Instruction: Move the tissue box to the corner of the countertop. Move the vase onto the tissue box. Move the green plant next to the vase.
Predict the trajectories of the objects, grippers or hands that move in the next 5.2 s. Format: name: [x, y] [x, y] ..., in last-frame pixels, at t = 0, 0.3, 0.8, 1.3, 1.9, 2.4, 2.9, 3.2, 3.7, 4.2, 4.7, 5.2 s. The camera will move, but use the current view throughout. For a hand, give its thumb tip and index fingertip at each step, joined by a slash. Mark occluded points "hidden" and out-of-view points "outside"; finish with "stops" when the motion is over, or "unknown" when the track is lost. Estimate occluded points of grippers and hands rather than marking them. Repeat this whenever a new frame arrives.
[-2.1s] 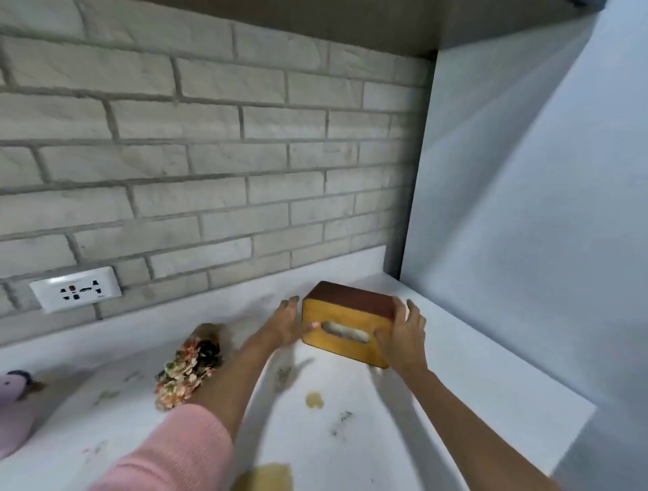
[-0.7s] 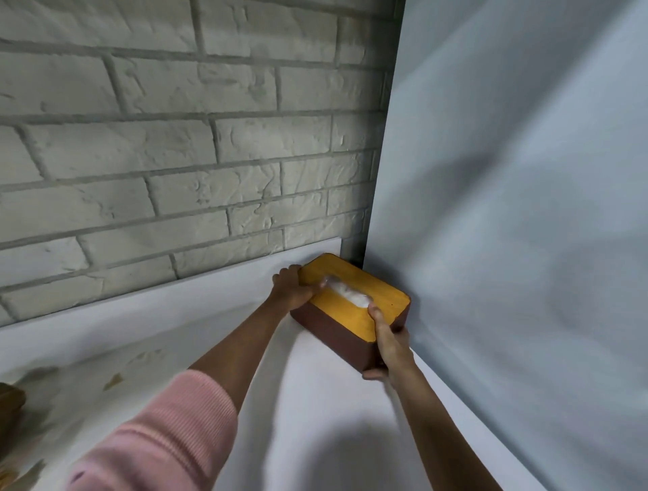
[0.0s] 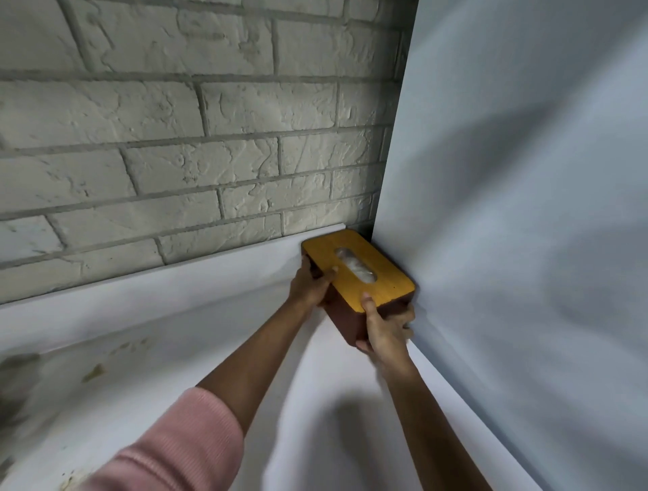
tan vase with pink flowers: outside outside outside outside [16, 407] [219, 247] [370, 235] [368, 239] [363, 232] stops
left hand: [339, 266]/[318, 256] [334, 271]/[318, 264] [177, 334]/[176, 323] outside outside [131, 245]/[89, 183] [343, 238]/[339, 213] [339, 249]/[339, 223] [316, 250]/[312, 226] [125, 354]/[132, 320] unknown
right hand: [362, 292]/[408, 301] [372, 291]/[406, 307] [244, 352]/[267, 339] outside outside [196, 303]/[231, 243] [368, 263]/[411, 248] [380, 269]/[409, 243] [372, 267]/[409, 241] [225, 364]/[237, 334] outside unknown

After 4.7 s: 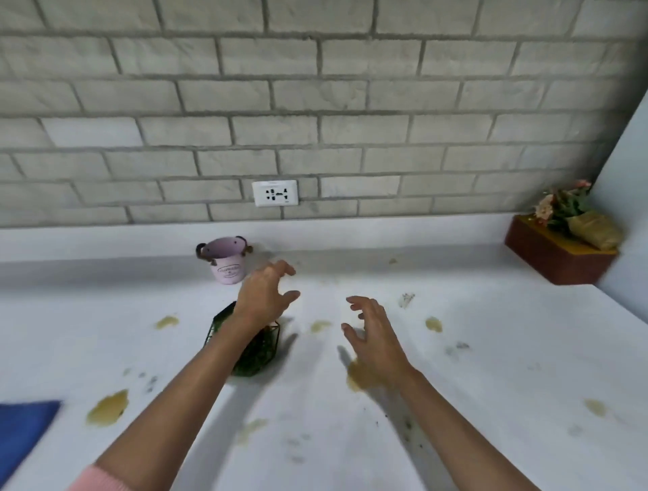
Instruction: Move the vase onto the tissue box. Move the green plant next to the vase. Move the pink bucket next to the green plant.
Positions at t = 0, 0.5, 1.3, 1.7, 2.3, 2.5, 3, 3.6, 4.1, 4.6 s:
green plant in wire frame: [248, 344] [245, 341] [531, 290] [623, 298] [624, 294] [617, 291] [620, 288] stops
left hand: [298, 290]/[291, 270] [246, 319]/[222, 317] [506, 274]/[491, 272] [619, 288]/[591, 280] [612, 274]/[595, 275] [603, 271]/[582, 275] [593, 270]/[571, 270] [448, 255]/[446, 249] [258, 264]/[256, 251] [220, 261]/[225, 255]
right hand: [346, 325]/[347, 300] [244, 383]/[280, 320] [517, 306]/[560, 280] [621, 306]/outside [631, 283]/outside [623, 277]/outside [638, 277]/outside [497, 252]/[501, 239] [315, 273]/[317, 257] [257, 279]/[261, 260]

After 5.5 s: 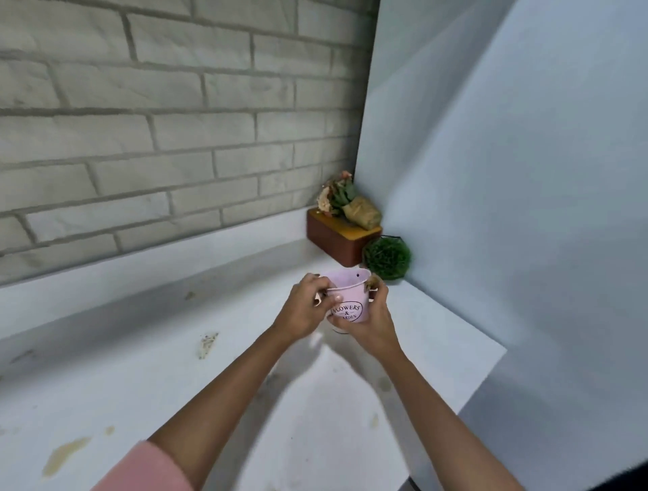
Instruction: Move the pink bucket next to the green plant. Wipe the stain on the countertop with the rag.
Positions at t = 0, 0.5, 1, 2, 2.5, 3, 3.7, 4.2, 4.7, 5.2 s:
small pink bucket: [346, 297] [459, 289] [460, 291] [426, 353] hidden hidden hidden hidden hidden hidden
left hand: [338, 299]/[334, 296] [407, 280]/[401, 268] [391, 273]/[387, 247] [102, 460]/[105, 428] unknown
right hand: [328, 317]/[364, 280] [432, 305]/[473, 285] [430, 314]/[475, 295] [172, 431]/[174, 398] outside unknown

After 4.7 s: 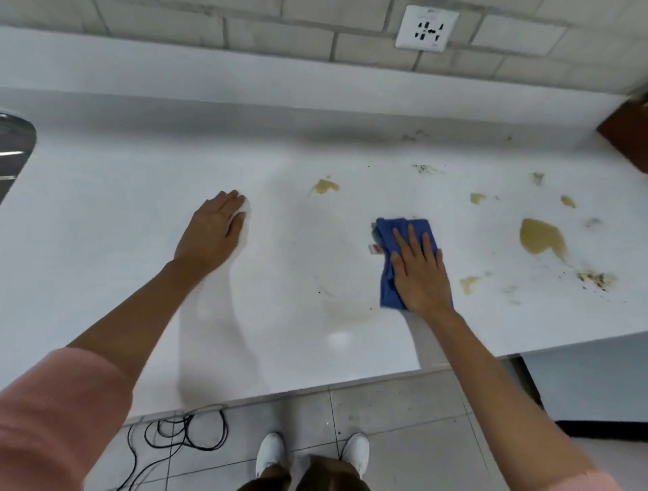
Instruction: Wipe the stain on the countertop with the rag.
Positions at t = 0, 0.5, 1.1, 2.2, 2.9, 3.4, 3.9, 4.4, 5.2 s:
blue rag: [408, 262] [389, 287] [333, 296] [313, 220] [314, 239] [358, 226] [415, 282] [389, 256] [400, 155]
left hand: [237, 215]/[239, 197] [237, 216]/[240, 198] [237, 216]/[239, 199] [237, 216]/[240, 197] [235, 215]/[240, 197] [236, 216]/[241, 198] [236, 216]/[240, 198] [235, 215]/[239, 197] [255, 159]/[251, 149]
right hand: [398, 257]/[403, 227] [398, 264]/[384, 246] [315, 300]/[297, 276] [297, 220]/[285, 200] [295, 241]/[279, 223] [341, 220]/[332, 201] [412, 288]/[400, 255] [388, 261]/[374, 227] [391, 156]/[388, 138]

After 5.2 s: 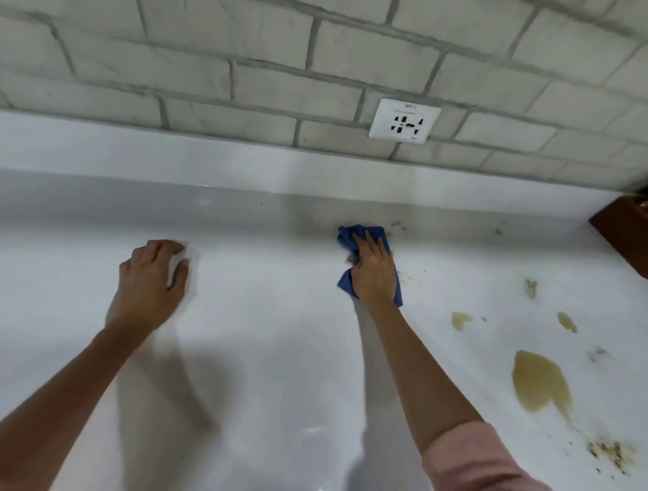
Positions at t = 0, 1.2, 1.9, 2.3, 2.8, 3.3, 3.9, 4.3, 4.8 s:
blue rag: [369, 263] [361, 275] [346, 237] [355, 224] [271, 225] [358, 220] [284, 218] [297, 213] [263, 250]
left hand: [181, 265]/[179, 251] [183, 264]/[175, 256] [190, 256]/[188, 237] stops
right hand: [360, 257]/[358, 234] [352, 275]/[344, 245] [342, 241]/[331, 213] [346, 224]/[339, 199] [277, 218]/[252, 217] [362, 204]/[341, 196] [291, 208]/[265, 203] [306, 204]/[282, 196] [283, 248]/[244, 249]

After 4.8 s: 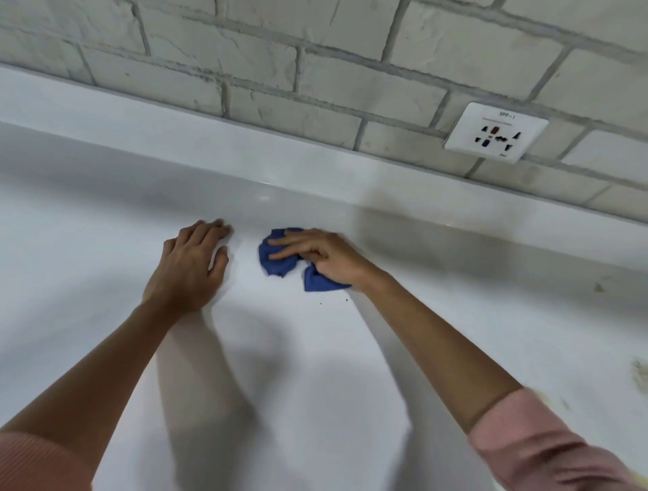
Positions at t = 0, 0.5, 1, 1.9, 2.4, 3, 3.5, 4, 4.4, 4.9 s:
blue rag: [300, 259] [423, 263] [355, 306] outside outside outside outside outside outside outside
left hand: [223, 252]/[229, 230] [224, 250]/[229, 229] [213, 256]/[220, 242] outside/[319, 483] outside/[297, 472] outside/[295, 467] outside/[295, 465] outside/[303, 483] outside outside
right hand: [322, 260]/[280, 254] [426, 249]/[400, 237] [371, 306]/[334, 297] outside outside outside outside outside outside outside

